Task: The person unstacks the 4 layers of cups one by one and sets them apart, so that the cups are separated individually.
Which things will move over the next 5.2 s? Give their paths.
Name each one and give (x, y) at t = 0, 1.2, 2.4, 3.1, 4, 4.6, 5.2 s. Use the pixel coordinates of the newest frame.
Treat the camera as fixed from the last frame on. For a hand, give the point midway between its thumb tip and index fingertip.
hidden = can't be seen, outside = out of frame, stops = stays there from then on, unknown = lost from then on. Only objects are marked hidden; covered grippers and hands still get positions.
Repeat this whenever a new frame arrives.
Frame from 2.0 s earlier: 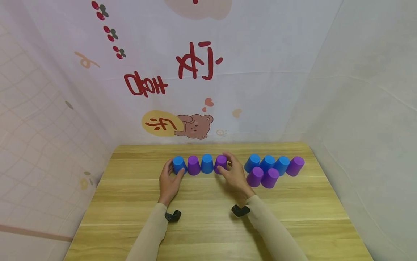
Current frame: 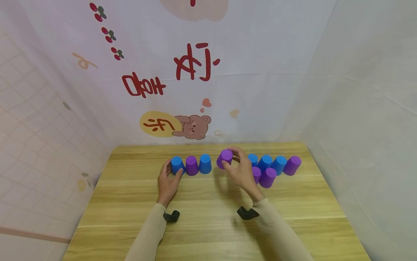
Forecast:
purple plastic cup: (225, 159) (237, 154) (272, 163) (293, 166) (291, 171) (287, 174) (285, 177)
right hand: (225, 156) (239, 153) (277, 161) (300, 165) (295, 169) (292, 172) (289, 174)

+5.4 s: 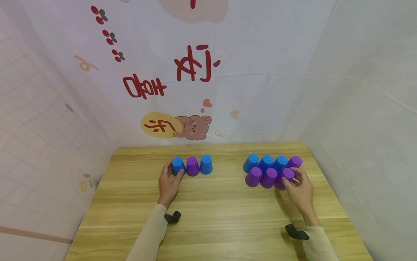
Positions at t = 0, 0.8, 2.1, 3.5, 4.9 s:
right hand: (289, 175) (288, 177) (289, 176) (273, 159) (211, 159)

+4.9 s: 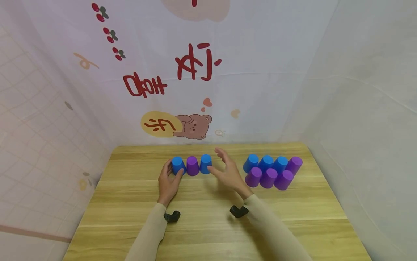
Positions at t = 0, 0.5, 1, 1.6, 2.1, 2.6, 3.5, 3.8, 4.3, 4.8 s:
blue plastic cup: (206, 164) (206, 164) (206, 163) (206, 163) (206, 164) (208, 165) (213, 165) (216, 166) (223, 164) (236, 161)
right hand: (211, 158) (207, 159) (205, 160) (205, 160) (205, 161) (206, 161) (213, 162) (216, 163) (224, 161) (238, 159)

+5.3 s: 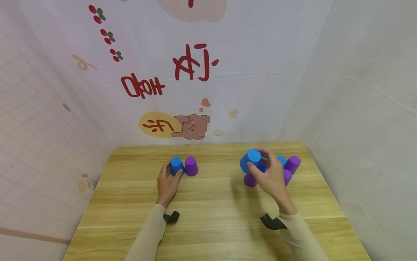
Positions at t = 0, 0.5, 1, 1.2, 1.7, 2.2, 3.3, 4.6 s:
blue plastic cup: (250, 160) (267, 161) (285, 161) (294, 161) (309, 165) (313, 168) (302, 175) (297, 177)
right hand: (253, 157) (272, 158) (291, 158) (300, 159) (316, 162) (321, 165) (307, 172) (302, 175)

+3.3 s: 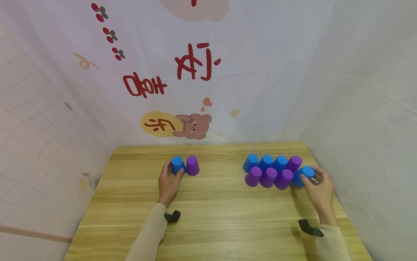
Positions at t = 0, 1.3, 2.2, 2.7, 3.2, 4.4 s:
right hand: (309, 172) (303, 175) (304, 174) (306, 174) (310, 170) (270, 154)

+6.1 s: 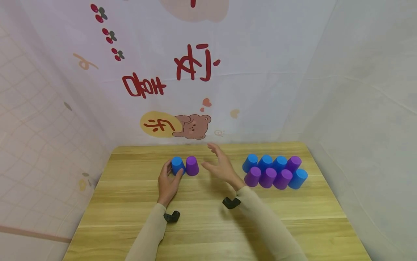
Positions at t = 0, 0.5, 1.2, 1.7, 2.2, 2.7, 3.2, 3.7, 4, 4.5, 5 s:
purple plastic cup: (192, 165) (192, 165) (192, 165) (192, 165) (192, 166) (194, 165) (199, 163) (205, 162) (212, 163) (232, 164) (255, 169)
right hand: (204, 154) (196, 158) (191, 162) (191, 163) (190, 164) (193, 163) (198, 161) (204, 162) (212, 163) (233, 165) (259, 168)

